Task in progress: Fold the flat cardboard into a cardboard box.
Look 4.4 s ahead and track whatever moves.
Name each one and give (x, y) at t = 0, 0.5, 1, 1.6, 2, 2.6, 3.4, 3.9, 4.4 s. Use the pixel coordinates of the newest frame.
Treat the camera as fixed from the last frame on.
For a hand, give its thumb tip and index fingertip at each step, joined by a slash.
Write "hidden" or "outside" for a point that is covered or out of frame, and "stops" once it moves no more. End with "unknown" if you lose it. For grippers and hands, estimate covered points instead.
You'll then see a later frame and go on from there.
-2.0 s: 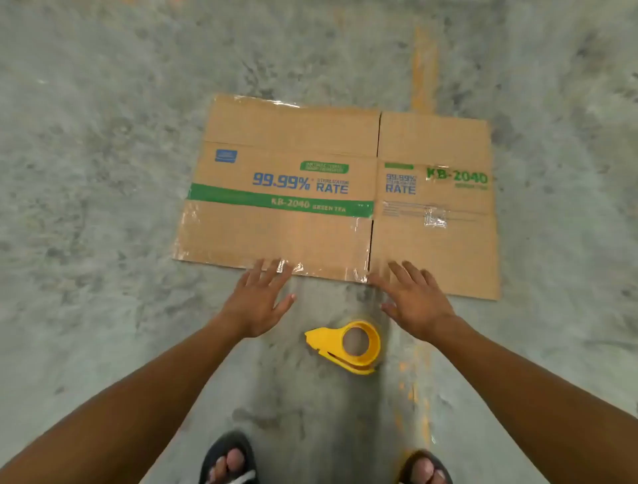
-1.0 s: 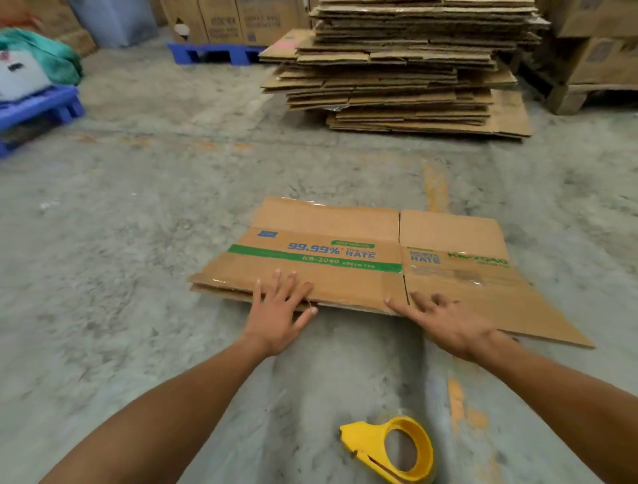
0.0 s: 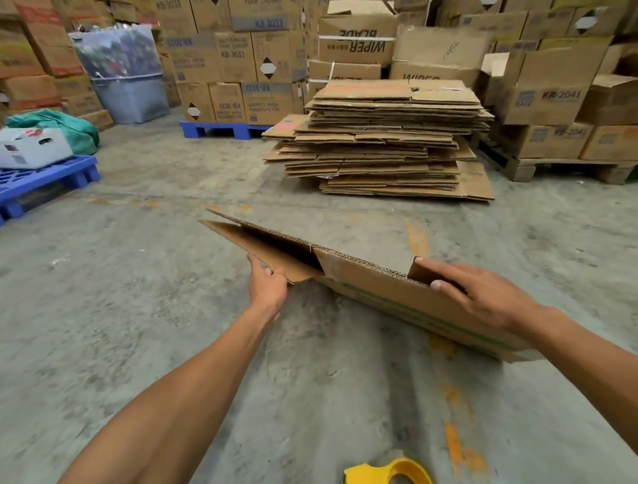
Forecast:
cardboard box with green stripe: (369, 291) (411, 241) (421, 270) (402, 295) (401, 300) (396, 306) (397, 313) (403, 317) (395, 322)
left hand: (280, 273)/(248, 256) (284, 220)/(272, 196) (251, 170)/(275, 170) (287, 184)/(274, 172) (287, 174)/(266, 174) (350, 262)/(332, 261) (363, 222)/(353, 265) (362, 243)/(372, 235) (339, 269)/(342, 251)
right hand: (435, 281)/(415, 257) (493, 191)/(461, 148) (525, 165)/(523, 135) (514, 198)/(505, 174) (504, 193)/(495, 170) (478, 277)/(450, 267) (422, 184)/(429, 195) (450, 210)/(463, 261) (453, 242)/(459, 267)

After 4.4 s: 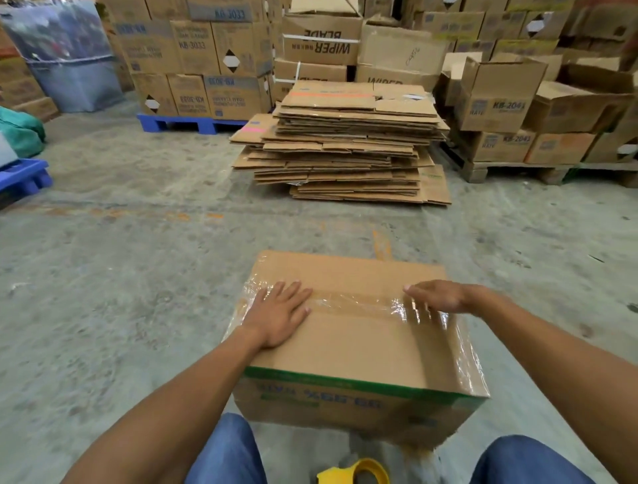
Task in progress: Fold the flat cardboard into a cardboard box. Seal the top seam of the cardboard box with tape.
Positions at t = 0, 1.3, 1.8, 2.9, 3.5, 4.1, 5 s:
cardboard box with green stripe: (357, 347) (362, 344) (365, 350) (369, 352) (367, 372) (354, 385) (354, 385)
yellow tape dispenser: (355, 474) (355, 474) (355, 474) outside (363, 367) (427, 297) (442, 310)
left hand: (307, 308)/(310, 288) (301, 308)/(302, 287) (300, 310)/(297, 292) (298, 311)/(296, 292) (297, 308)/(307, 300) (395, 331)/(416, 352) (415, 362)/(419, 363)
right hand: (403, 284)/(410, 299) (323, 310)/(324, 299) outside outside (343, 326)/(317, 333) (426, 267)/(386, 256) (452, 282)/(410, 263)

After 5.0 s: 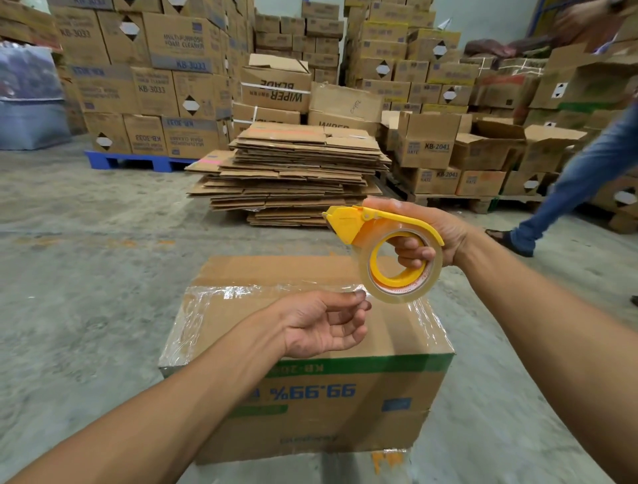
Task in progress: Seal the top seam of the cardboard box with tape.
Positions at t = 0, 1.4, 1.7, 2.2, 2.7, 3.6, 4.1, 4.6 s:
yellow tape dispenser: (389, 250) (326, 300) (326, 306) (329, 308) (305, 274) (295, 276) stops
left hand: (369, 305)/(372, 307) (248, 293)/(248, 298) (247, 291)/(249, 299) (186, 284)/(192, 289) (169, 270)/(177, 279) (180, 306)/(188, 310) (166, 297)/(174, 302) (223, 280)/(224, 267)
right hand: (391, 206)/(355, 205) (311, 279)/(291, 277) (312, 283)/(291, 281) (320, 288)/(299, 280) (285, 258)/(273, 258) (274, 263)/(263, 266) stops

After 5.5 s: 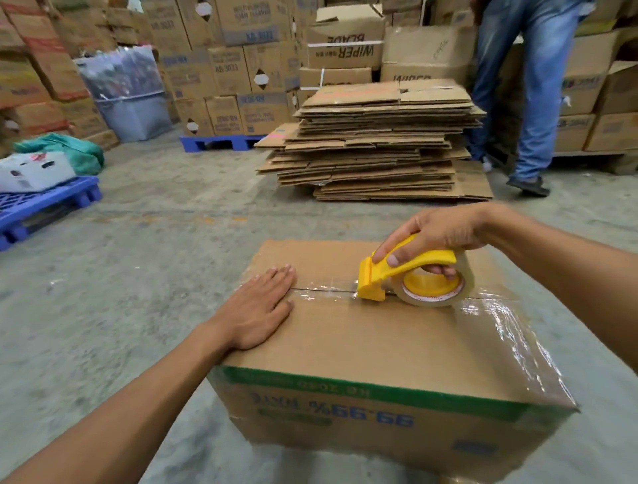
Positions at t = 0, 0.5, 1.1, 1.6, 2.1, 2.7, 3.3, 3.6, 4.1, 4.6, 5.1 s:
yellow tape dispenser: (419, 273) (416, 275) (520, 277) (518, 279) outside outside (624, 301) outside outside outside (606, 332)
left hand: (291, 297)/(295, 266) (350, 299)/(357, 267) (359, 296)/(363, 262) (442, 305)/(441, 267) (441, 306)/(447, 271) (553, 317)/(538, 277) (547, 316)/(537, 281) (546, 317)/(538, 277) (542, 317)/(531, 278) (566, 321)/(527, 330) (512, 358)/(530, 325)
right hand: (393, 262)/(375, 260) (385, 262)/(371, 264) (495, 261)/(470, 261) (494, 269)/(460, 267) (628, 274)/(580, 267) (623, 305)/(581, 294) (573, 286)/(561, 287) (579, 298)/(558, 284) (601, 331)/(628, 347) outside/(629, 406) (576, 286)/(567, 283)

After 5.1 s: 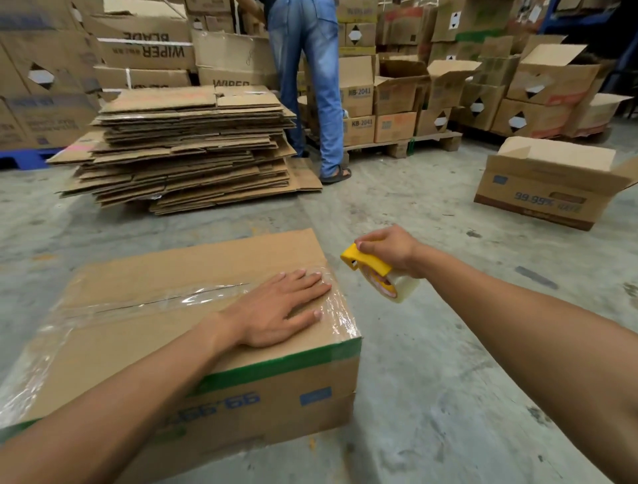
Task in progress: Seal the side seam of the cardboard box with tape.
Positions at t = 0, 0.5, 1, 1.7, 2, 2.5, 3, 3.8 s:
yellow tape dispenser: (380, 271) (290, 223) (288, 271) (297, 276) (295, 281) (275, 294) (317, 290) (333, 259)
left hand: (318, 312)/(331, 282) (206, 243)/(219, 250) (215, 241)/(239, 268) (241, 269)/(248, 278) (245, 292)/(247, 296) (217, 293)/(218, 295) (191, 277)/(195, 278) (307, 214)/(309, 220)
right hand: (357, 245)/(355, 244) (283, 191)/(272, 187) (281, 229)/(258, 231) (288, 236)/(265, 239) (279, 244)/(259, 249) (257, 260)/(237, 262) (296, 259)/(277, 259) (320, 223)/(319, 223)

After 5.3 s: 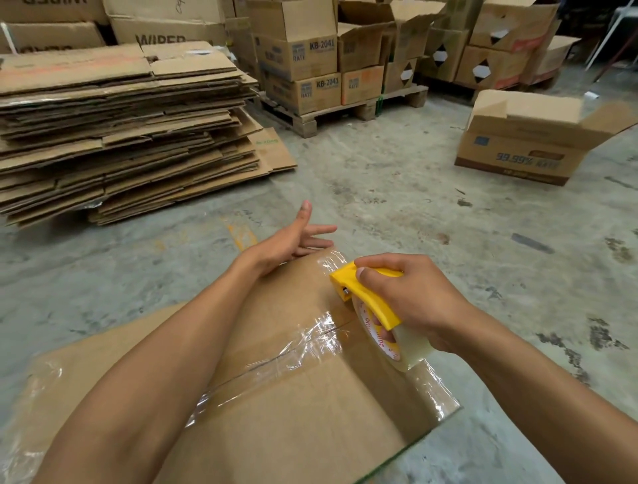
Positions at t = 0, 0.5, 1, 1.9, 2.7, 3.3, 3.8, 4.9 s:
cardboard box with green stripe: (249, 384) (249, 384) (249, 384) (249, 384) (249, 384) (249, 384) (240, 407) outside
yellow tape dispenser: (377, 312) (377, 312) (473, 455) outside outside outside outside outside
left hand: (309, 201)/(337, 229) (326, 265)/(347, 256) (330, 272)/(351, 259) (385, 345)/(405, 323) (423, 393)/(418, 333) (440, 438)/(445, 377) outside/(285, 444) outside
right hand: (356, 266)/(350, 261) (363, 274)/(351, 274) (444, 387)/(424, 372) outside outside outside outside outside

